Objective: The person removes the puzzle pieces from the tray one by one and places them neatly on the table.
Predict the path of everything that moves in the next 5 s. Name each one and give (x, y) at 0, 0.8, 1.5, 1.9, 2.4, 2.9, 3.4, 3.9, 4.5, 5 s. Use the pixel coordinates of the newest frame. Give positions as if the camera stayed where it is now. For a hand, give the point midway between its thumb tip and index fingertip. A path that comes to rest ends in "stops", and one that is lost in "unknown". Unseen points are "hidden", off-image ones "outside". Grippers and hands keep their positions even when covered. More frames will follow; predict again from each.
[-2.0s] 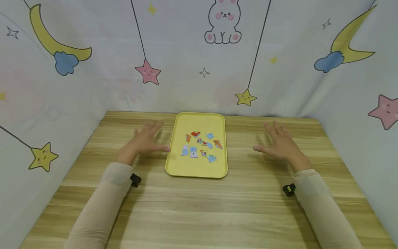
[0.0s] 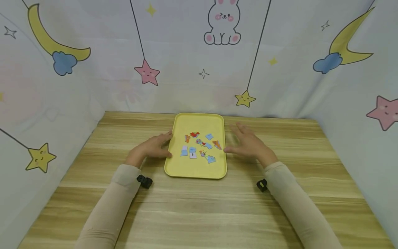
orange puzzle piece: (217, 145) (217, 145) (217, 145) (216, 144) (216, 144) (216, 144) (216, 144) (216, 143) (220, 141) (224, 138)
right hand: (223, 137) (215, 139) (211, 142) (212, 144) (212, 146) (212, 146) (213, 145) (213, 145) (216, 142) (219, 141)

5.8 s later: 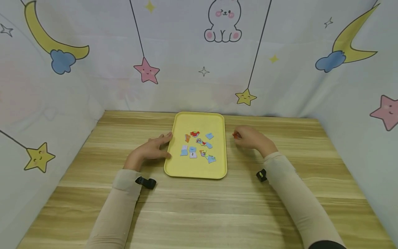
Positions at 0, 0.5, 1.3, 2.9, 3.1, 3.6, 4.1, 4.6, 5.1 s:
orange puzzle piece: (236, 136) (241, 135) (247, 136) (246, 137) stops
right hand: (231, 138) (236, 138) (242, 138) (241, 139) (239, 135) (233, 131) (224, 129) (215, 130) (208, 132)

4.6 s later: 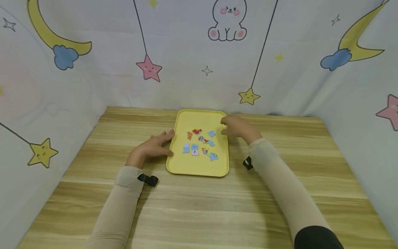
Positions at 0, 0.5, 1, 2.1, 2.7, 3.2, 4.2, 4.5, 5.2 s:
light blue puzzle piece: (212, 134) (212, 134) (212, 134) (211, 134) (212, 135) (217, 132) (230, 129) (235, 129) (247, 130)
right hand: (218, 128) (210, 130) (208, 133) (210, 135) (211, 136) (215, 133) (229, 131) (232, 132) (242, 133)

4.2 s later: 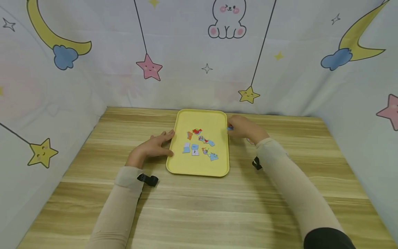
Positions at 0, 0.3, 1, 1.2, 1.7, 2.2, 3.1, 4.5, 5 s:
light blue puzzle piece: (230, 128) (234, 128) (247, 129) (249, 130) (255, 132) (255, 136) (256, 137) hidden hidden
right hand: (228, 130) (231, 131) (242, 132) (244, 134) (249, 134) (251, 138) (252, 138) (241, 133) (228, 132)

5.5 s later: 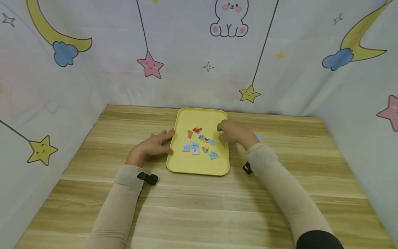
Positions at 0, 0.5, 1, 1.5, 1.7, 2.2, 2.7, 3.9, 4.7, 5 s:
blue and red cartoon puzzle piece: (206, 140) (206, 140) (206, 140) (206, 139) (206, 140) (205, 139) (205, 139) (209, 138) (214, 135) (218, 134)
right hand: (215, 134) (213, 139) (209, 140) (206, 141) (206, 141) (205, 140) (206, 140) (210, 139) (213, 137) (216, 136)

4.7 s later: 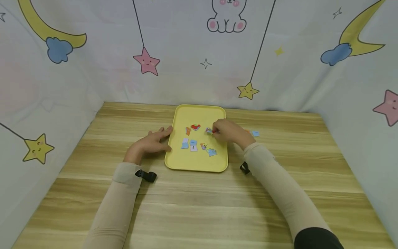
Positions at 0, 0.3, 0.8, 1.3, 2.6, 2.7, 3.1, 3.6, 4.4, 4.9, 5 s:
blue and red cartoon puzzle piece: (212, 132) (216, 130) (224, 127) (231, 125) (250, 124) (252, 125) (256, 126) (260, 127) (263, 131) stops
right hand: (212, 134) (215, 133) (221, 130) (229, 128) (245, 128) (247, 128) (252, 128) (256, 130) (260, 133) stops

